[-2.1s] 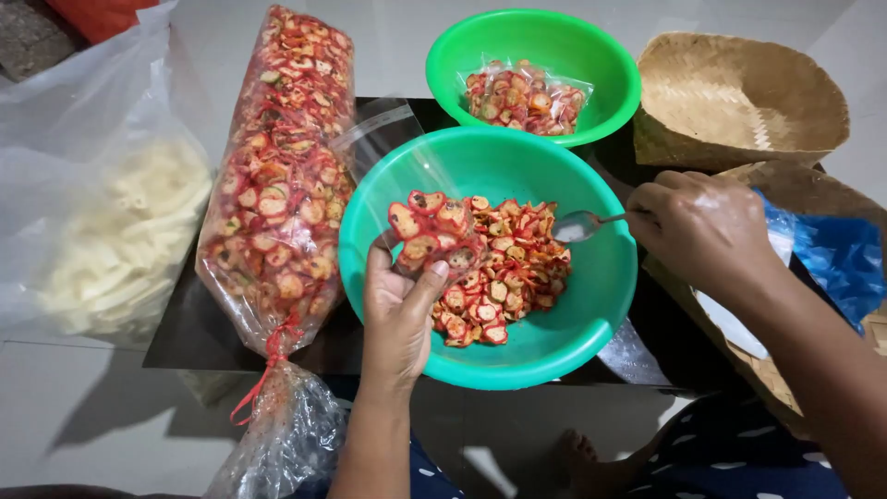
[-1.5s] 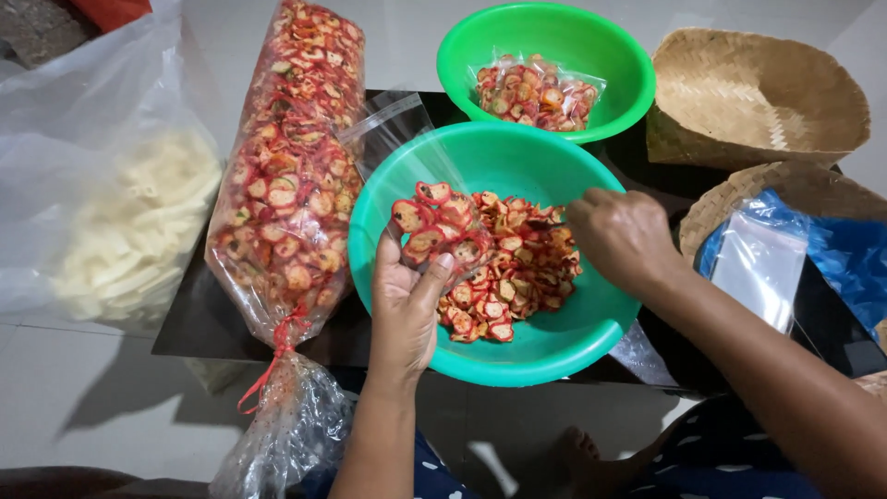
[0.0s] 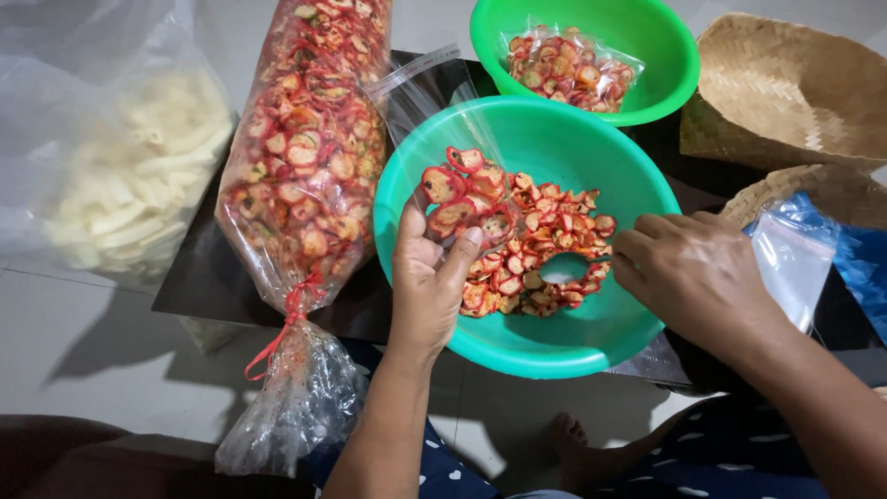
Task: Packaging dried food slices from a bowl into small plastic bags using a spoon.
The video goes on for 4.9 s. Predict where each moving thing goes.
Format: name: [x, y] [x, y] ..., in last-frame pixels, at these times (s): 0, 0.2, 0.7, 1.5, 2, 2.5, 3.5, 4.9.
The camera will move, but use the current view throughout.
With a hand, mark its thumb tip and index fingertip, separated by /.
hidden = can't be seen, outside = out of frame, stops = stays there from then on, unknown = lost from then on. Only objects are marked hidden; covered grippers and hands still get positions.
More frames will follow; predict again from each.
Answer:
metal spoon: [585, 263] [572, 267] [552, 270] [549, 270] [538, 272] [533, 276] [723, 146] [637, 179]
small clear plastic bag of dried slices: [450, 164] [447, 164] [449, 165] [455, 165] [455, 168] [457, 169] [565, 232] [576, 245]
left hand: [476, 228]/[447, 179] [475, 228]/[444, 177] [478, 231]/[443, 177] [484, 234]/[447, 179] [483, 233]/[446, 178] [483, 234]/[448, 179] [541, 296]/[540, 227] [550, 303]/[545, 234]
right hand: [618, 244]/[645, 267] [607, 245]/[631, 275] [578, 267]/[600, 269] [577, 268]/[586, 262] [562, 274]/[577, 265] [556, 275]/[569, 270] [809, 129]/[804, 126] [694, 143]/[686, 142]

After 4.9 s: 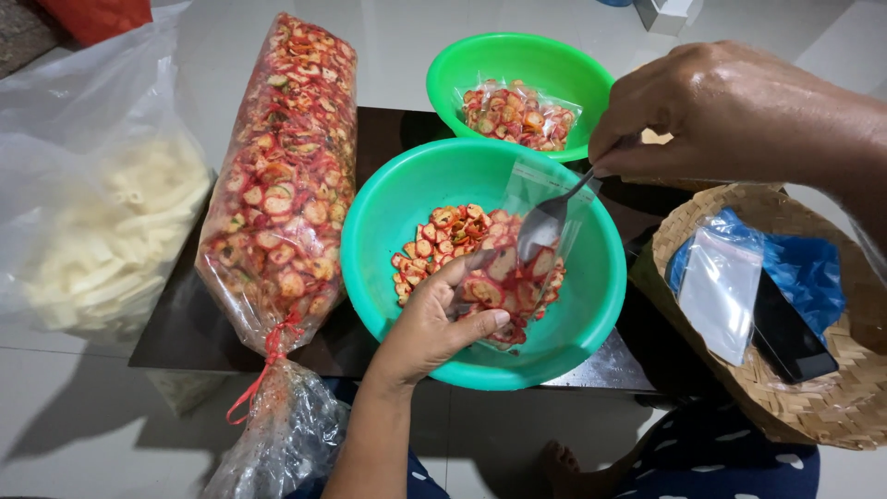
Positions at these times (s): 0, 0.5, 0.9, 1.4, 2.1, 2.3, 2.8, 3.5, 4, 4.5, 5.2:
metal spoon: [564, 200] [590, 111] [563, 233] [541, 280] [521, 291] [524, 296] [580, 268] [600, 157] [582, 167] [546, 185] [543, 163]
small clear plastic bag of dried slices: [524, 261] [501, 242] [420, 212] [421, 208] [422, 210] [423, 210] [466, 222] [514, 253] [514, 256] [508, 258] [501, 253]
left hand: [505, 313]/[498, 254] [496, 299]/[479, 237] [446, 258]/[403, 219] [447, 258]/[402, 217] [453, 259]/[410, 217] [451, 259]/[409, 216] [472, 273]/[449, 222] [499, 312]/[494, 249] [500, 314]/[492, 252] [497, 311]/[489, 243] [495, 310]/[477, 244]
right hand: [602, 167]/[598, 167] [648, 80]/[663, 78] [603, 220]/[600, 213] [558, 261]/[575, 273] [531, 277]/[553, 278] [535, 279]/[553, 279] [617, 249]/[617, 252] [653, 130]/[659, 130] [633, 134]/[639, 133] [598, 155]/[602, 155] [606, 150]/[619, 136]

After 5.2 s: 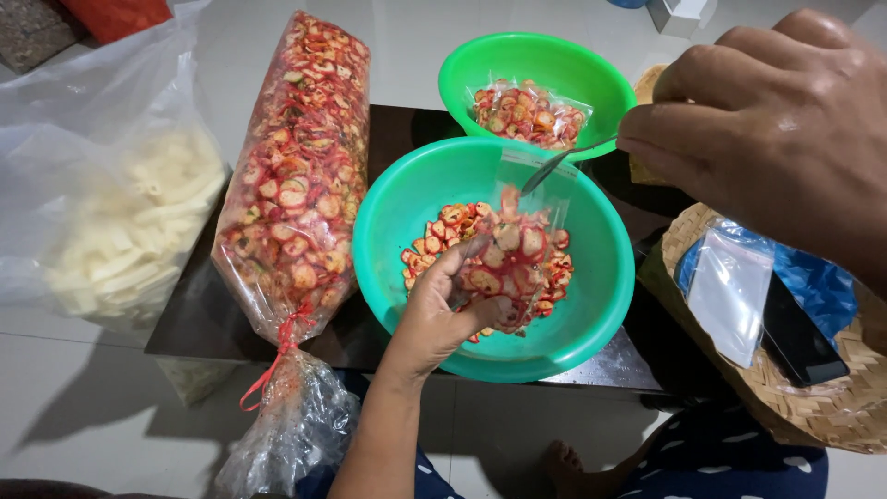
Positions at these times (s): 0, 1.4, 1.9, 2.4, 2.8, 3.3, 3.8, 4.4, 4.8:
metal spoon: [561, 157] hidden [519, 310] [544, 233] [490, 196] [528, 231] [586, 283] [572, 231] [564, 237]
small clear plastic bag of dried slices: [516, 247] [468, 224] [424, 274] [394, 260] [385, 254] [397, 252] [412, 257] [367, 321] [359, 362]
left hand: [509, 303]/[491, 237] [504, 268]/[466, 223] [462, 308]/[414, 258] [439, 304]/[388, 257] [430, 299]/[382, 257] [432, 293]/[387, 255] [442, 299]/[404, 259] [413, 372]/[366, 315] [402, 417]/[343, 343]
right hand: [625, 144]/[638, 130] [571, 239]/[575, 250] [543, 299]/[553, 302] [576, 226]/[583, 227] [510, 183]/[513, 185] [485, 253]/[489, 250] [617, 264]/[614, 265] [621, 225]/[624, 238] [579, 210]/[580, 218]

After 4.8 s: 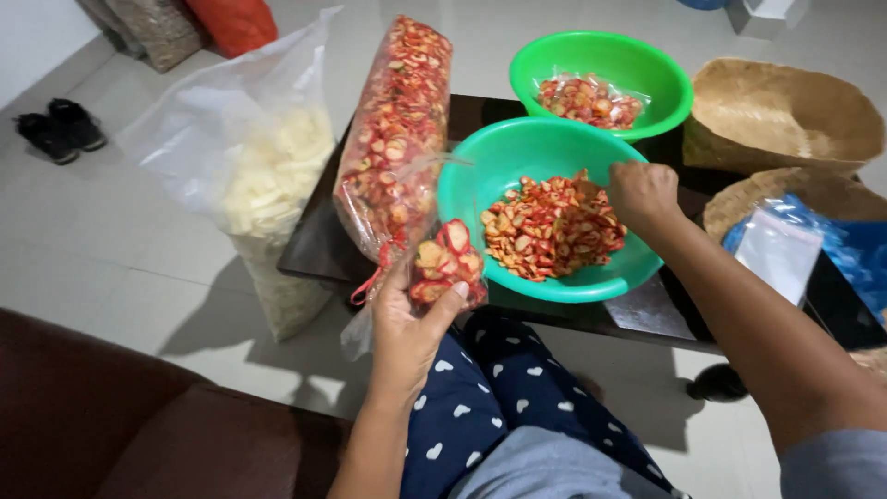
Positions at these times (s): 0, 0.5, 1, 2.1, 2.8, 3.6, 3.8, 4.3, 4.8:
metal spoon: [606, 196] [596, 200] [585, 205] [575, 201] [594, 172] [642, 163] [634, 164] [601, 175] [616, 133]
small clear plastic bag of dried slices: [443, 247] [489, 216] [505, 208] [484, 178] [493, 193] [542, 229] [546, 237] [553, 237] [540, 230]
left hand: [471, 286]/[433, 234] [512, 251]/[484, 223] [532, 238]/[498, 210] [501, 207]/[481, 185] [504, 222]/[486, 194] [537, 263]/[535, 242] [542, 269]/[543, 246] [546, 271]/[550, 241] [537, 263]/[534, 236]
right hand: [624, 182]/[624, 189] [603, 205]/[606, 203] [597, 213]/[589, 200] [614, 182]/[596, 193] [671, 144]/[647, 155] [738, 105]/[710, 125] [716, 107]/[690, 131] [669, 130]/[637, 148] [709, 95]/[672, 111]

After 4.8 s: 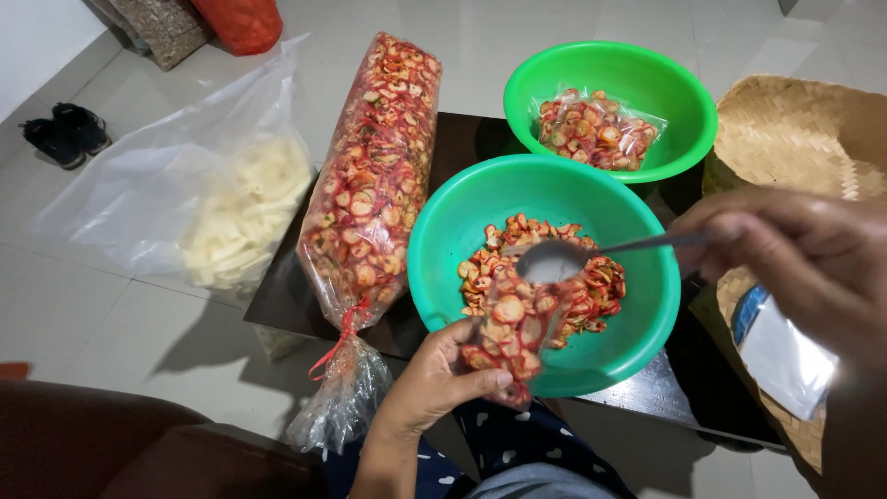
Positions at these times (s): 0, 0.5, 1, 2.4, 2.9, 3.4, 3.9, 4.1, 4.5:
metal spoon: [603, 251] [632, 246] [602, 272] [625, 258] [657, 264] [619, 274] [592, 303] [589, 305] [593, 289]
small clear plastic bag of dried slices: [517, 330] [446, 293] [452, 294] [484, 308] [508, 342] [512, 360] stops
left hand: [509, 377]/[512, 333] [458, 337]/[445, 296] [464, 338]/[449, 295] [485, 352]/[479, 311] [498, 390]/[501, 354] [497, 404]/[508, 362] stops
right hand: [722, 225]/[674, 231] [721, 230]/[694, 236] [647, 278]/[631, 270] [720, 221]/[690, 239] [794, 210]/[763, 231] [716, 209]/[692, 232] [658, 240]/[632, 261] [657, 252]/[630, 274] [680, 249]/[650, 260]

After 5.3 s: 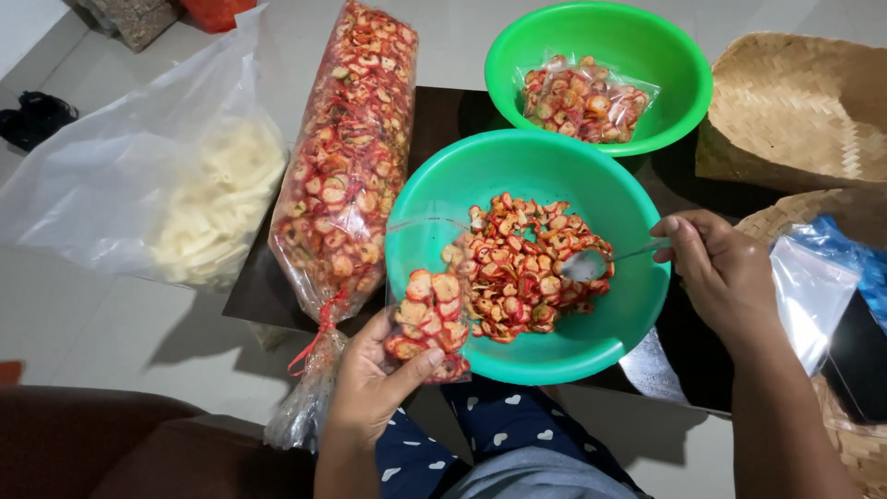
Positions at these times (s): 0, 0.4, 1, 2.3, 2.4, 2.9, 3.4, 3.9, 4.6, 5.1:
metal spoon: [613, 258] [580, 267] [559, 266] [637, 245] [646, 243] [623, 250] [604, 264] [579, 282] [558, 276] [609, 204]
small clear plastic bag of dried slices: [430, 305] [431, 306] [428, 307] [469, 319] [479, 327] [511, 351] [517, 360] [520, 360] [509, 348] [481, 322]
left hand: [439, 352]/[427, 300] [441, 353]/[430, 302] [438, 354]/[427, 302] [465, 373]/[463, 325] [475, 384]/[475, 340] [495, 404]/[504, 357] [501, 410]/[516, 359] [505, 411]/[520, 359] [508, 381]/[513, 335] [488, 368]/[488, 332]
right hand: [676, 222]/[656, 233] [636, 227]/[618, 243] [596, 228]/[583, 243] [757, 174]/[725, 195] [771, 166]/[746, 187] [733, 156]/[702, 189] [692, 179]/[666, 209] [646, 204]/[616, 234] [641, 222]/[609, 233] [751, 125]/[710, 154]

